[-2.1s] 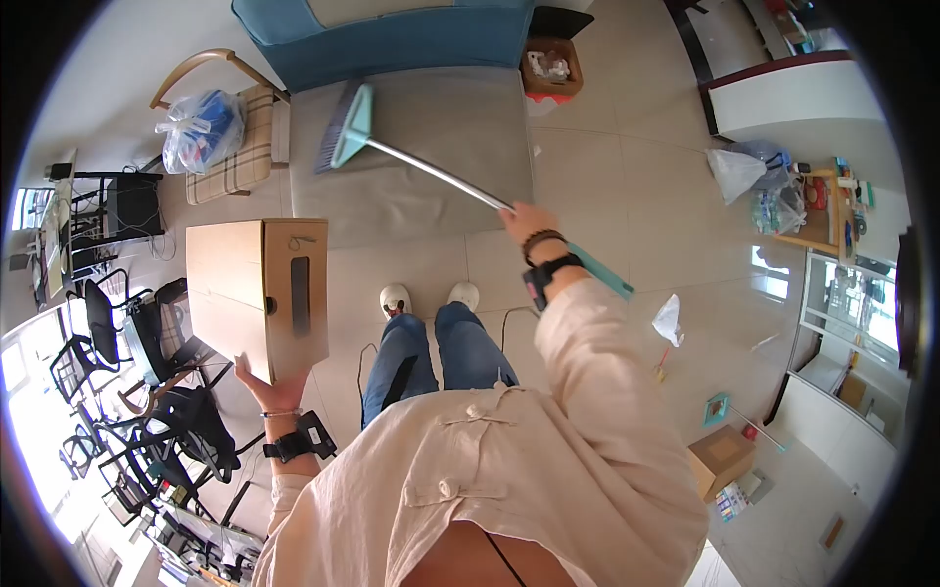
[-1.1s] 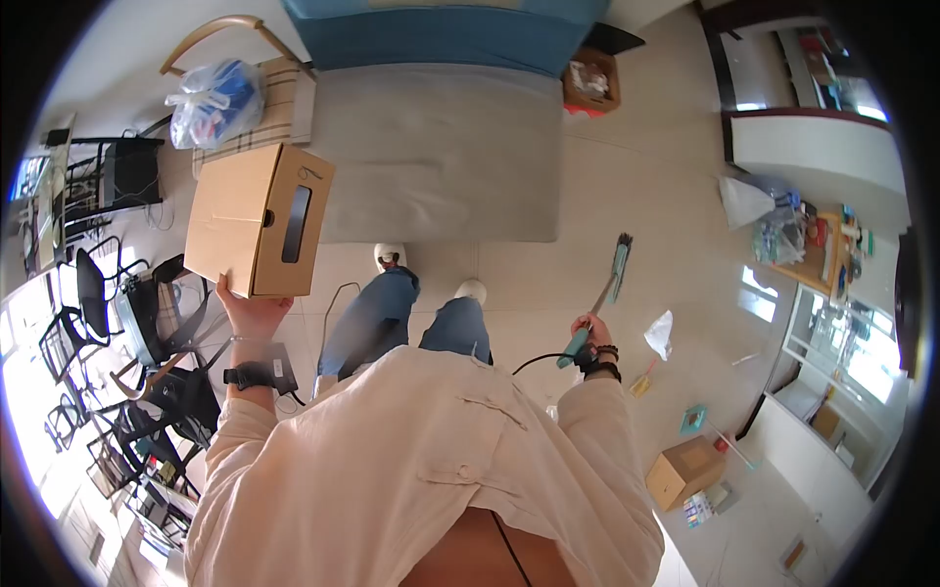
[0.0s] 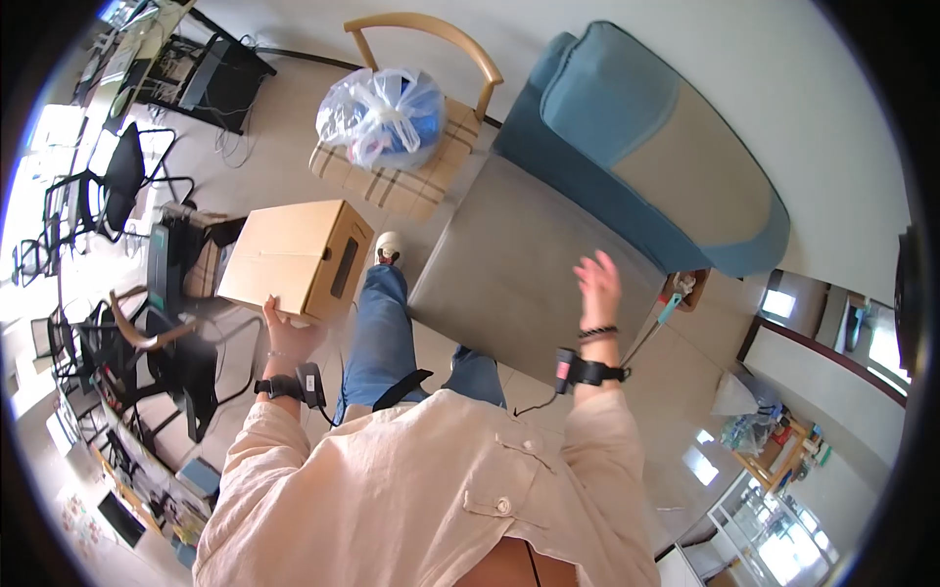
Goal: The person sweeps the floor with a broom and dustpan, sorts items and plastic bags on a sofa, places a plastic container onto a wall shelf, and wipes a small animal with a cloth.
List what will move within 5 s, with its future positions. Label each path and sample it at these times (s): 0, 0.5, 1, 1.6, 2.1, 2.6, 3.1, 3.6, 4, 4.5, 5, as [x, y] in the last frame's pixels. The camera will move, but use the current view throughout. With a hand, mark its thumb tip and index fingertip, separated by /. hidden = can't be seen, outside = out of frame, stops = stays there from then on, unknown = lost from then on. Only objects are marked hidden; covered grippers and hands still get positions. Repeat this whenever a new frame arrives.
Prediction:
teal broom: [649, 332] [649, 332] [649, 332] [649, 332] [649, 332] [649, 332] [649, 332] [649, 332] [663, 335] [642, 387] [546, 485]
cardboard box with a dark slot: [298, 260] [240, 188] [342, 119] [389, 119] [438, 147] stops
tied plastic bag with blue contents: [382, 117] [370, 114] [479, 112] [406, 128] [382, 85] [404, 90] stops
left hand: [267, 303]/[301, 301] [227, 243]/[247, 243] [320, 162]/[311, 168] [388, 168]/[389, 173] [312, 119]/[314, 124] [308, 127]/[301, 129] [292, 332]/[282, 323] [334, 361]/[328, 343] [347, 374]/[338, 358] [380, 373]/[370, 352] [455, 346]/[454, 329]
right hand: [588, 264]/[597, 253] [367, 120]/[375, 113] [501, 89]/[513, 82] [442, 88]/[449, 81] [378, 79]/[389, 64] [569, 244]/[570, 240] [666, 289]/[663, 293] [684, 280]/[674, 280] [677, 270]/[669, 271] [641, 359]/[638, 359] [509, 531]/[507, 524]

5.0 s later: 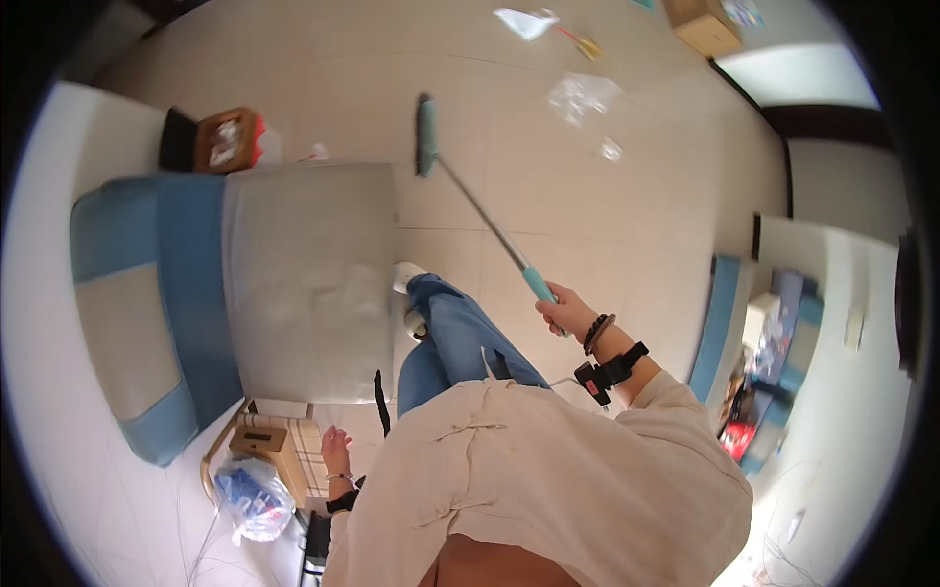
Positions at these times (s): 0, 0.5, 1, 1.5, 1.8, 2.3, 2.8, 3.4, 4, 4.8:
teal broom: [485, 217] [589, 309] [641, 362] [640, 213] [652, 163] [698, 229] [734, 188] [703, 188] [688, 156] [672, 48]
small crumpled clear wrapper: [611, 150] [611, 150] [611, 150] [611, 150] [611, 150] [611, 150] [611, 150] [611, 150] [611, 150] [664, 25]
left hand: [341, 434]/[336, 428] [375, 396]/[365, 384] [493, 268]/[481, 255] [448, 166]/[440, 163] [443, 105]/[432, 105] [494, 112]/[482, 110] [716, 90]/[703, 83] [698, 97]/[688, 90] [640, 24]/[634, 23] outside
right hand: [538, 304]/[536, 296] [613, 395]/[619, 372] [634, 411]/[630, 422] [632, 255]/[640, 263] [655, 207]/[658, 216] [689, 237]/[685, 242] [734, 222]/[732, 225] [673, 197]/[673, 206] [716, 172]/[713, 177] [677, 61]/[679, 64]

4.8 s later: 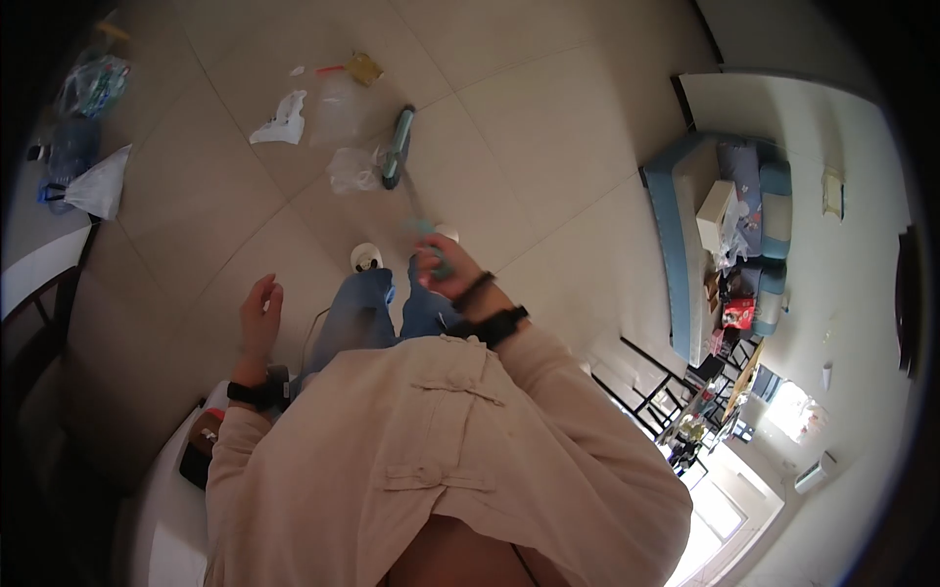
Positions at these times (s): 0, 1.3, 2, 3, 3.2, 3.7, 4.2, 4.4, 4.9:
teal broom: [410, 191] outside [406, 62] [384, 107] [443, 60] outside outside outside outside
small crumpled clear wrapper: [373, 161] [318, 191] [318, 191] [318, 191] [318, 191] [318, 191] [318, 191] [318, 191] hidden
yellow snack packet: [364, 68] [364, 68] [331, 109] [281, 99] stops
thin red wrapper strip: [331, 69] [331, 69] [287, 95] [259, 115] [259, 115] [259, 115] [259, 115] [259, 115] hidden
left hand: [277, 289]/[273, 276] [381, 176]/[369, 176] [348, 228]/[337, 227] [305, 310]/[299, 306] [308, 290]/[301, 286] [374, 115]/[361, 119] [324, 62]/[316, 67] [285, 54]/[280, 59] [266, 32]/[260, 39]
right hand: [423, 238]/[428, 246] [539, 32]/[542, 36] [483, 91]/[489, 95] [478, 142]/[470, 148] [531, 106]/[526, 112] [505, 17]/[514, 18] outside outside outside

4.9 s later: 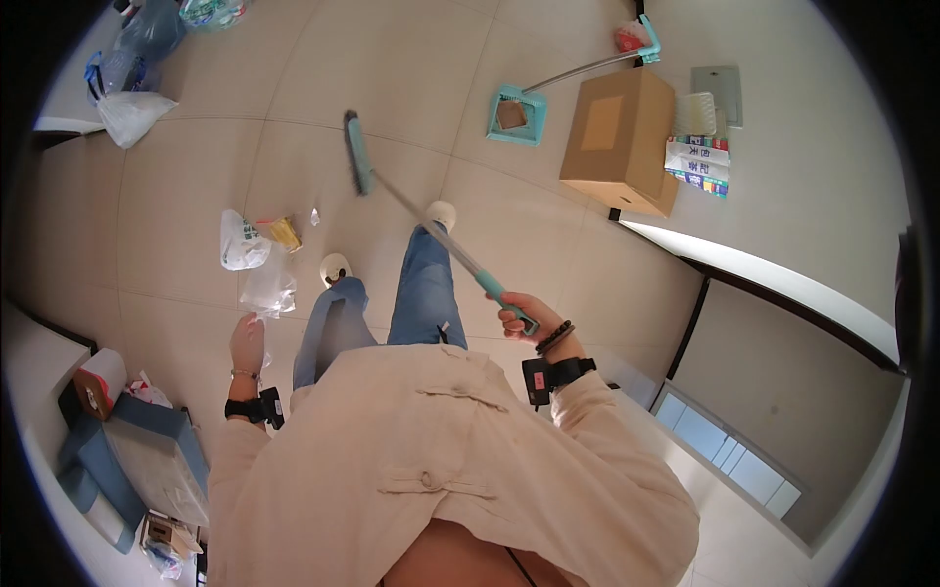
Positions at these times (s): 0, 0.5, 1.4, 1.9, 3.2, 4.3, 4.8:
teal broom: [426, 223] [509, 185] [587, 230] [601, 199] [478, 236] [365, 13] [253, 164]
teal long-handled dustpan: [517, 114] [517, 114] [641, 88] [635, 80] [339, 323] [240, 248] [236, 377]
left hand: [259, 322]/[254, 312] [340, 261]/[330, 252] [655, 49]/[674, 42] [615, 23]/[615, 22] [359, 470]/[358, 478] [318, 432]/[323, 437] [364, 487]/[369, 488]
right hand: [504, 295]/[496, 299] [531, 254]/[532, 261] [587, 305]/[578, 309] [605, 257]/[594, 261] [500, 289]/[501, 286] [379, 36]/[384, 38] [314, 154]/[316, 156]

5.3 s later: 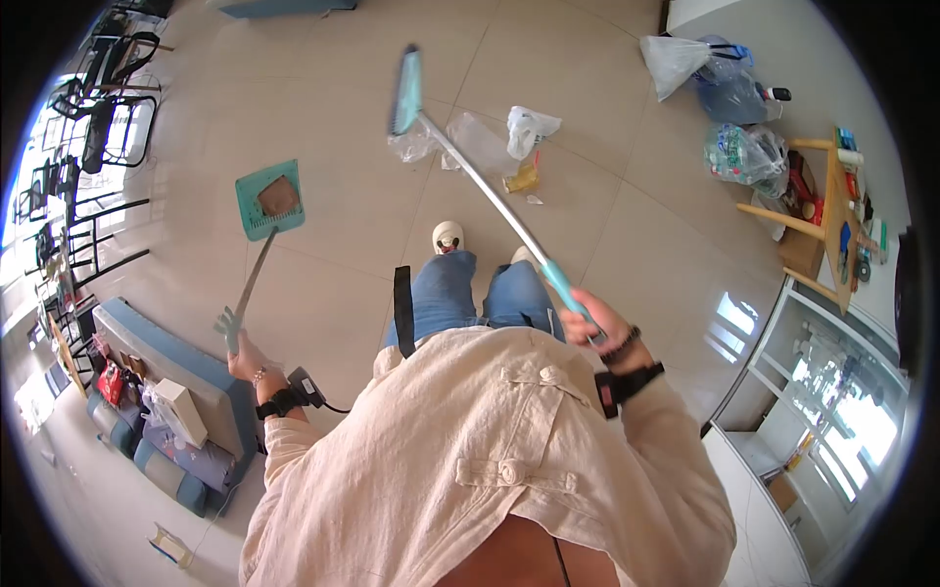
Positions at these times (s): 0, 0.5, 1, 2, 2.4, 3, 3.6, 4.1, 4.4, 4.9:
teal broom: [482, 183] [427, 177] [463, 128] [422, 15] outside outside outside outside outside outside
teal long-handled dustpan: [270, 200] [258, 232] [253, 211] [269, 59] outside outside outside outside outside outside
small crumpled clear wrapper: [411, 144] [413, 134] [493, 103] stops
pink and red printed plastic bag: outside outside outside outside outside outside outside outside [603, 70] [603, 70]
left hand: [240, 328]/[241, 333] [245, 370]/[247, 374] [246, 350]/[251, 354] [186, 154]/[185, 158] [204, 75]/[203, 78] [221, 21]/[219, 26] [229, 6]/[225, 10] outside/[234, 0] [232, 3]/[229, 7] [207, 16]/[200, 23]
right hand: [572, 291]/[570, 307] [495, 194]/[495, 204] [554, 178]/[560, 194] [465, 66]/[460, 72] outside outside outside outside outside outside

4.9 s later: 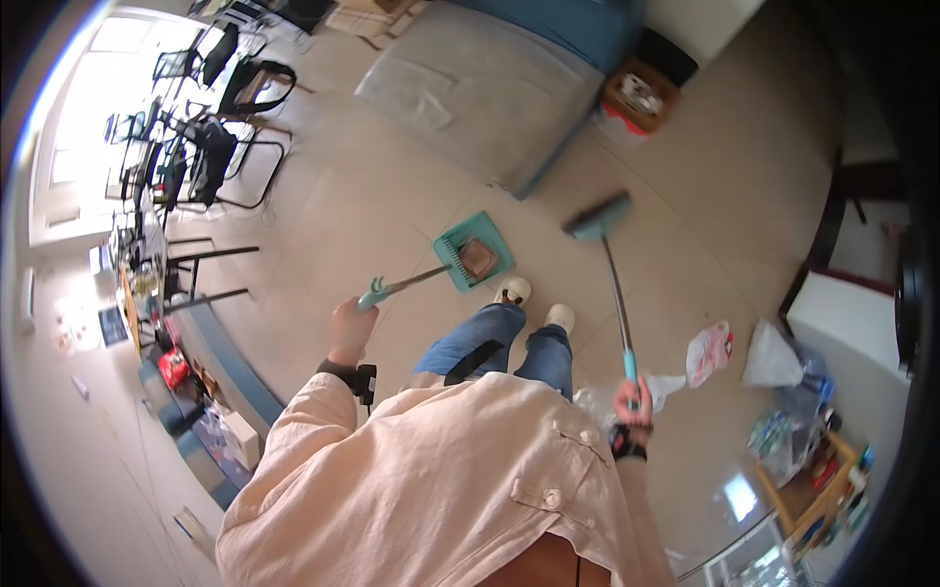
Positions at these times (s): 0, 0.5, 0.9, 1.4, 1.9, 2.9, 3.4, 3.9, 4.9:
teal broom: [617, 293] [623, 271] [627, 344] [624, 454] [553, 518] [580, 482] [612, 489] [608, 519] [592, 469]
teal long-handled dustpan: [473, 251] [461, 245] [540, 259] [627, 346] [652, 422] [688, 424] [692, 423] [682, 425] [698, 409]
left hand: [369, 305]/[360, 304] [373, 297]/[367, 295] [404, 271]/[392, 268] [529, 295]/[523, 283] [651, 349]/[656, 335] [719, 358]/[723, 353] [719, 360]/[724, 354] [721, 357]/[726, 348] [730, 349]/[732, 341]
right hand: [642, 375]/[638, 387] [642, 346]/[637, 362] [613, 409]/[605, 410] [534, 511]/[542, 503] [476, 513]/[475, 514] [544, 472]/[539, 464] [560, 499]/[555, 497] [583, 510]/[579, 507] [545, 463]/[541, 458]

